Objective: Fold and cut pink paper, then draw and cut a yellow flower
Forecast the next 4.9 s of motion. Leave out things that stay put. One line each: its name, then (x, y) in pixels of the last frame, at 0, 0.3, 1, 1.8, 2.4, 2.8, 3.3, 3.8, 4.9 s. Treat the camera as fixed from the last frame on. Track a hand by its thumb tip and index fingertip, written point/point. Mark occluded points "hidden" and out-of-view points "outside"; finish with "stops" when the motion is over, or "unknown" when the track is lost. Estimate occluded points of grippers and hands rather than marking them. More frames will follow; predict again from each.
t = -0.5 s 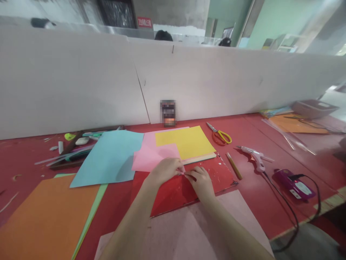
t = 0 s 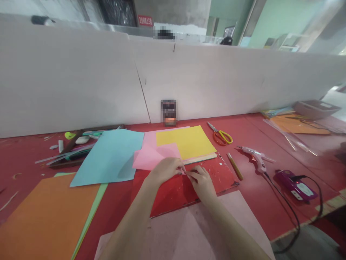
right hand: (190, 174)/(184, 172) (191, 173)/(186, 173) (191, 177)/(183, 173) (192, 177)/(184, 173) (194, 179)/(183, 172) (194, 179)/(183, 171) (192, 181)/(183, 172) (197, 176)/(189, 175) (198, 177)/(186, 171)

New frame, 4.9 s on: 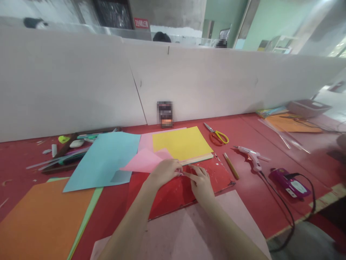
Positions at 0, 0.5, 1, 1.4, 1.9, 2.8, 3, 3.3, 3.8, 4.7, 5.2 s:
pink paper sheet: (148, 162) (148, 162) (149, 161) (148, 160) (149, 158) (151, 154) (152, 153) (152, 152) (155, 150) (154, 152) (166, 190)
left hand: (181, 173)/(181, 175) (181, 173)/(182, 176) (180, 172)/(181, 175) (180, 172)/(181, 175) (181, 171)/(182, 174) (182, 169)/(181, 174) (181, 169)/(181, 174) (182, 167)/(182, 170) (181, 166)/(183, 168) (173, 166)/(180, 167) (167, 143)/(172, 142)
right hand: (195, 178)/(183, 173) (196, 178)/(184, 173) (183, 176)/(183, 176) (185, 175)/(183, 175) (185, 174)/(183, 176) (185, 175)/(183, 174) (186, 175)/(183, 174) (186, 174)/(183, 171) (186, 175)/(182, 174) (186, 173)/(184, 168) (204, 157)/(195, 157)

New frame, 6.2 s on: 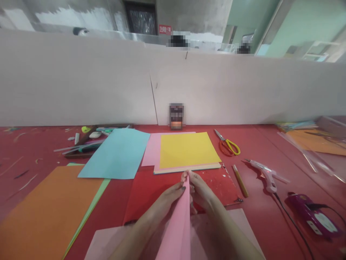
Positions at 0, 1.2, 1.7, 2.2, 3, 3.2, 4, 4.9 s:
pink paper sheet: (179, 224) (170, 234) (168, 241) (171, 237) (174, 233) (174, 233) (173, 233) (170, 239)
left hand: (186, 183)/(191, 193) (187, 205)/(192, 203) (184, 227)/(195, 229) (186, 211)/(192, 212) (192, 212)/(191, 205) (192, 212)/(190, 205) (189, 213)/(191, 207) (186, 224)/(189, 221)
right hand: (189, 171)/(184, 179) (193, 182)/(184, 186) (201, 210)/(189, 211) unknown

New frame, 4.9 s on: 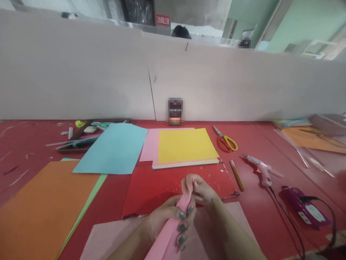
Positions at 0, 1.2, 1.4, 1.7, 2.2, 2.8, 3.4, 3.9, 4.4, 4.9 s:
pink paper sheet: (169, 233) (169, 230) (169, 231) (169, 230) (176, 227) (176, 229) (179, 227) (179, 207) (176, 198) (175, 199)
pink hot glue gun: (262, 165) (262, 165) (262, 165) (262, 165) (262, 165) (262, 165) (262, 165) (260, 166) (258, 167) (216, 194)
left hand: (185, 218)/(188, 214) (187, 205)/(188, 203) (186, 206)/(186, 205) (186, 208)/(190, 202) (193, 214)/(195, 205) (193, 213)/(197, 209) (194, 205)/(195, 203) (176, 175)/(179, 175) (169, 171)/(172, 171) (170, 172)/(172, 172)
right hand: (195, 184)/(189, 193) (192, 177)/(188, 183) (192, 180)/(187, 185) (189, 178)/(187, 185) (195, 172)/(193, 179) (193, 173)/(194, 179) (196, 167)/(187, 168) unknown

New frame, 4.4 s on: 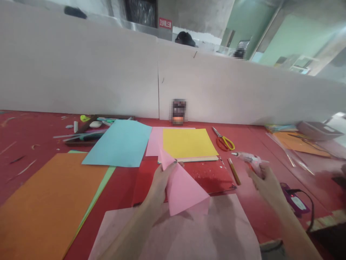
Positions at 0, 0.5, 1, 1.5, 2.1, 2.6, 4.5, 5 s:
pink paper sheet: (183, 186) (182, 187) (182, 187) (181, 187) (180, 185) (179, 184) (181, 183) (168, 172)
pink hot glue gun: (253, 160) (218, 182) (215, 182) (214, 181) (214, 182) (215, 185) (254, 167) (250, 161)
left hand: (176, 163)/(177, 163) (177, 163)/(179, 164) (179, 164)/(180, 165) (180, 164)/(180, 164) (178, 163)/(178, 163) (175, 161)/(176, 162) (172, 162)/(173, 161) (162, 160)/(161, 158)
right hand: (247, 168)/(253, 171) (218, 198)/(229, 189) (214, 197)/(224, 189) (215, 198)/(222, 190) (218, 200)/(222, 193) (219, 201)/(225, 195) (233, 158)/(236, 153) (176, 193)/(172, 175)

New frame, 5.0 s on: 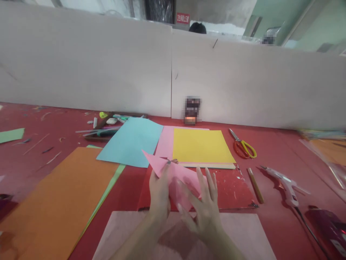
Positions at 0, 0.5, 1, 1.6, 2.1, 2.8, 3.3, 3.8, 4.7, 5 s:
right hand: (184, 203)/(181, 183) (191, 201)/(187, 184) (191, 197)/(186, 187) (188, 196)/(184, 186) (186, 198)/(183, 187) (202, 197)/(192, 185) (194, 196)/(187, 187) (190, 197)/(184, 191) (186, 199)/(181, 192) (185, 200)/(180, 191)

